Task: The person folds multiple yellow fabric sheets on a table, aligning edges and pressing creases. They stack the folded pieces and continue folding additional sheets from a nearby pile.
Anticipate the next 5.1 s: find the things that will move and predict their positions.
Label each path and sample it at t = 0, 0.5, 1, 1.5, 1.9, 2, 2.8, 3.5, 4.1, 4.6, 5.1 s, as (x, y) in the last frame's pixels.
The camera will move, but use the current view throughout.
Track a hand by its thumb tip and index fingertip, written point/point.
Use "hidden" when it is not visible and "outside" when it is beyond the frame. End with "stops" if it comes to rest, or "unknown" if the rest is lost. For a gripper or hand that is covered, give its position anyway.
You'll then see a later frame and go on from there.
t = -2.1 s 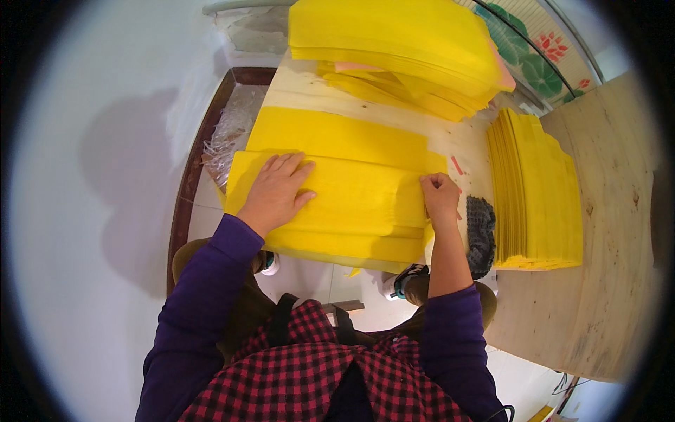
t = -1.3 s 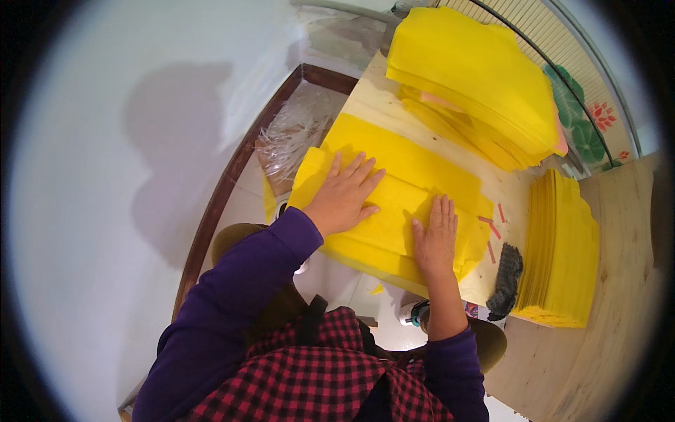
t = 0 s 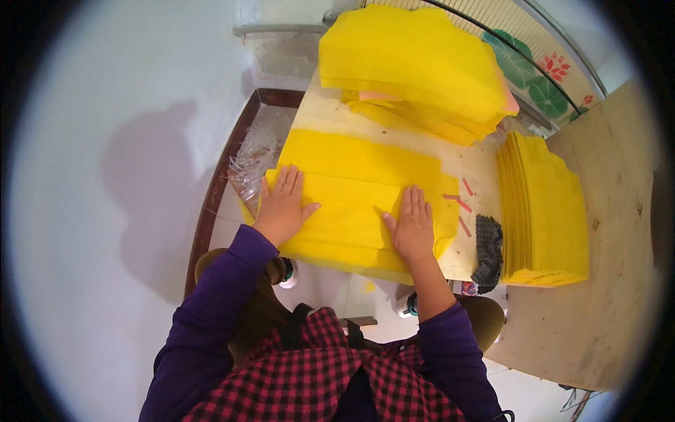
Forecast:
folded yellow fabric bundle: (346, 213) (335, 210) (346, 210) (346, 216) (351, 215) (353, 213) (348, 213) (343, 213) (342, 210) (348, 205) (390, 197)
left hand: (312, 205)/(297, 172) (387, 210)/(376, 181) unknown

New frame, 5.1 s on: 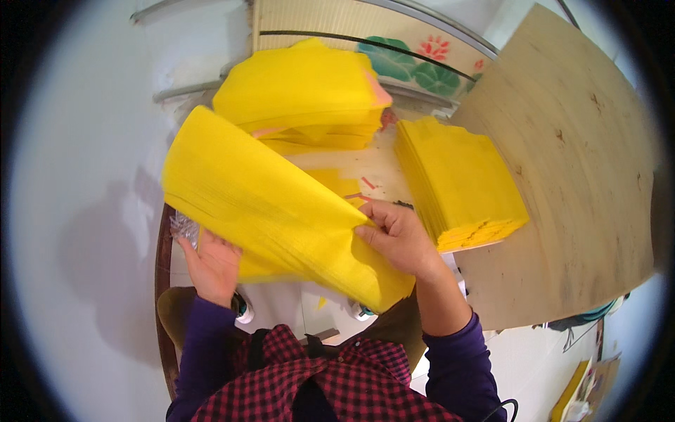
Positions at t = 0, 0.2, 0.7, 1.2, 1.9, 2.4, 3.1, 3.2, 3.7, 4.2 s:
folded yellow fabric bundle: (280, 206) (318, 229) (379, 228) (469, 184) (481, 176) (473, 181) (475, 173) stops
left hand: (177, 236)/(214, 210) (218, 236)/(260, 210) (337, 206)/(339, 191) (452, 152)/(449, 142) (466, 126)/(463, 124) (449, 129)/(448, 126) (479, 119)/(468, 103) (478, 117)/(471, 101) (257, 238)/(254, 214) (311, 282)/(319, 253)
right hand: (357, 233)/(354, 221) (372, 250)/(367, 247) (420, 260)/(417, 253) (493, 264)/(491, 260) (506, 202)/(509, 198) (501, 205)/(504, 200) (512, 217)/(518, 209) (511, 220)/(516, 212) (403, 260)/(402, 256) (364, 265)/(362, 265)

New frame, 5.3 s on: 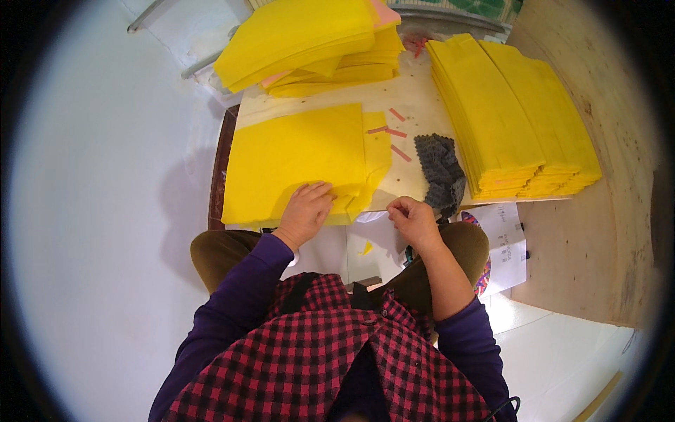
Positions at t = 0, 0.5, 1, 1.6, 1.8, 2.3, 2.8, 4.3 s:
thin yellow fabric sheet: (374, 164) (374, 164) (325, 175) (298, 160) (282, 159) (292, 187) (375, 265) (291, 162)
flat stack of yellow fabric sheets: (295, 160) (289, 158) (275, 139) (270, 124) (272, 114) (269, 109) (271, 134) (290, 169)
left hand: (329, 207)/(332, 195) (303, 179)/(301, 176) (255, 144)/(257, 147) (242, 111)/(245, 111) (245, 101)/(245, 103) (239, 85)/(238, 88) (272, 128)/(270, 129) (287, 212)/(351, 231)
right hand: (390, 211)/(390, 210) (389, 210)/(389, 208) (371, 213)/(361, 198) (360, 158)/(349, 148) (352, 132)/(339, 123) (407, 198)/(396, 189) (512, 300)/(535, 297) outside

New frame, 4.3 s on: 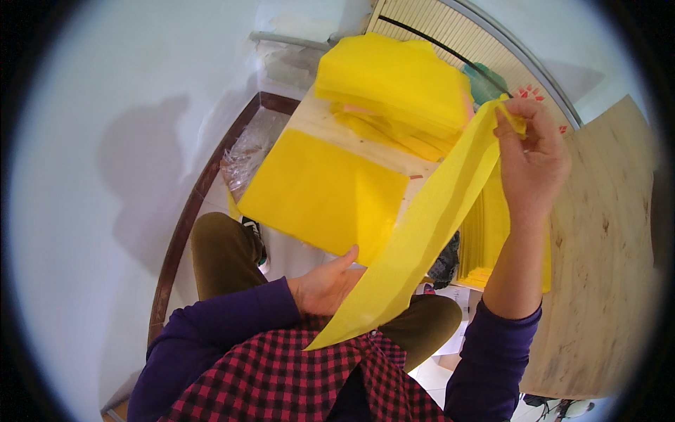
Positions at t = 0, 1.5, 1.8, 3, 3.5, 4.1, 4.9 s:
thin yellow fabric sheet: (427, 227) (400, 64) (407, 54) (391, 87) (401, 84) stops
left hand: (360, 248)/(394, 280) (314, 30)/(313, 6) (328, 27)/(331, 6) (313, 48)/(312, 33) (258, 163)/(256, 160) (249, 187)/(246, 185) (253, 189)/(254, 186)
right hand: (500, 115)/(506, 107) (518, 113)/(522, 100) (495, 122)/(496, 106) (460, 125)/(470, 105) (417, 214)/(420, 209) (369, 261)/(359, 267) (380, 247)/(384, 251)

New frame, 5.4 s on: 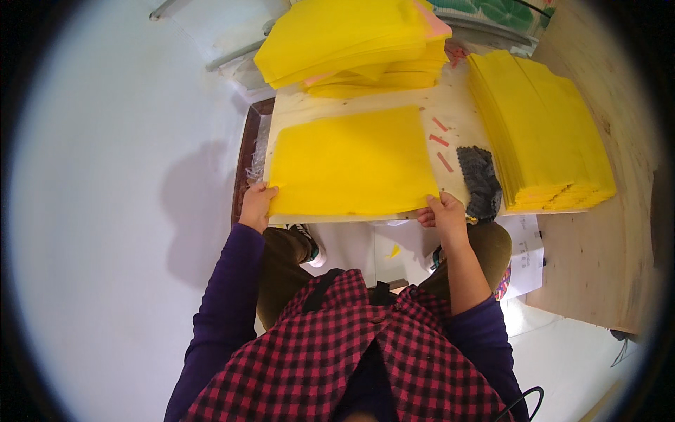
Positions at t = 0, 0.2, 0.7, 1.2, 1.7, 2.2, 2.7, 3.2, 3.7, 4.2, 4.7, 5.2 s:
small red strips: (440, 140) (440, 140) (440, 140) (439, 127) (458, 106) stops
left hand: (276, 188)/(281, 184) (276, 189)/(280, 186) (278, 193)/(281, 189) (276, 198)/(278, 193) (275, 201)/(277, 197) (275, 200)/(277, 197) (276, 198)/(277, 195) (280, 193)/(282, 188) (283, 188)/(284, 186) (275, 187)/(273, 178) (266, 165)/(273, 159) (264, 160)/(273, 156)
right hand: (429, 195)/(424, 202) (426, 199)/(420, 206) (430, 198)/(428, 202) (436, 157)/(433, 142) (432, 119)/(436, 103) (432, 123)/(440, 108) (464, 173)/(471, 149) (473, 162)/(472, 154) (454, 164)/(464, 150) (441, 179)/(449, 165) (431, 168)/(436, 160) (437, 167)/(439, 160)

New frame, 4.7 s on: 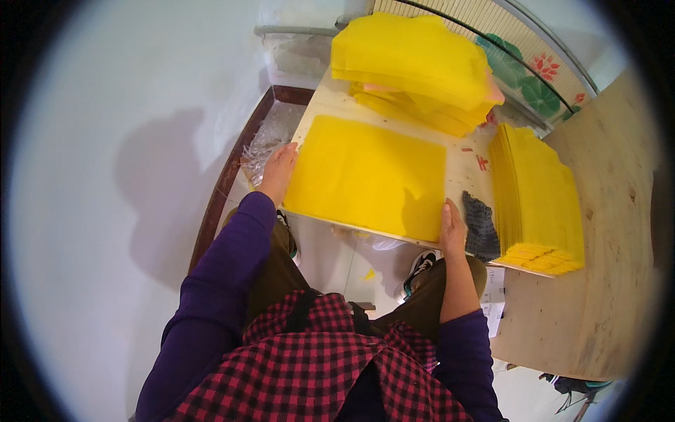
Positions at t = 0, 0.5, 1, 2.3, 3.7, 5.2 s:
left hand: (291, 147)/(296, 144) (290, 141)/(297, 141) (300, 147)/(304, 144) (315, 160)/(318, 156) (308, 170)/(315, 165) (298, 163)/(307, 160)
right hand: (446, 205)/(447, 200) (451, 206)/(450, 201) (430, 211)/(449, 193) (430, 189)/(431, 180) (429, 204)/(430, 191) (430, 197)/(430, 186)

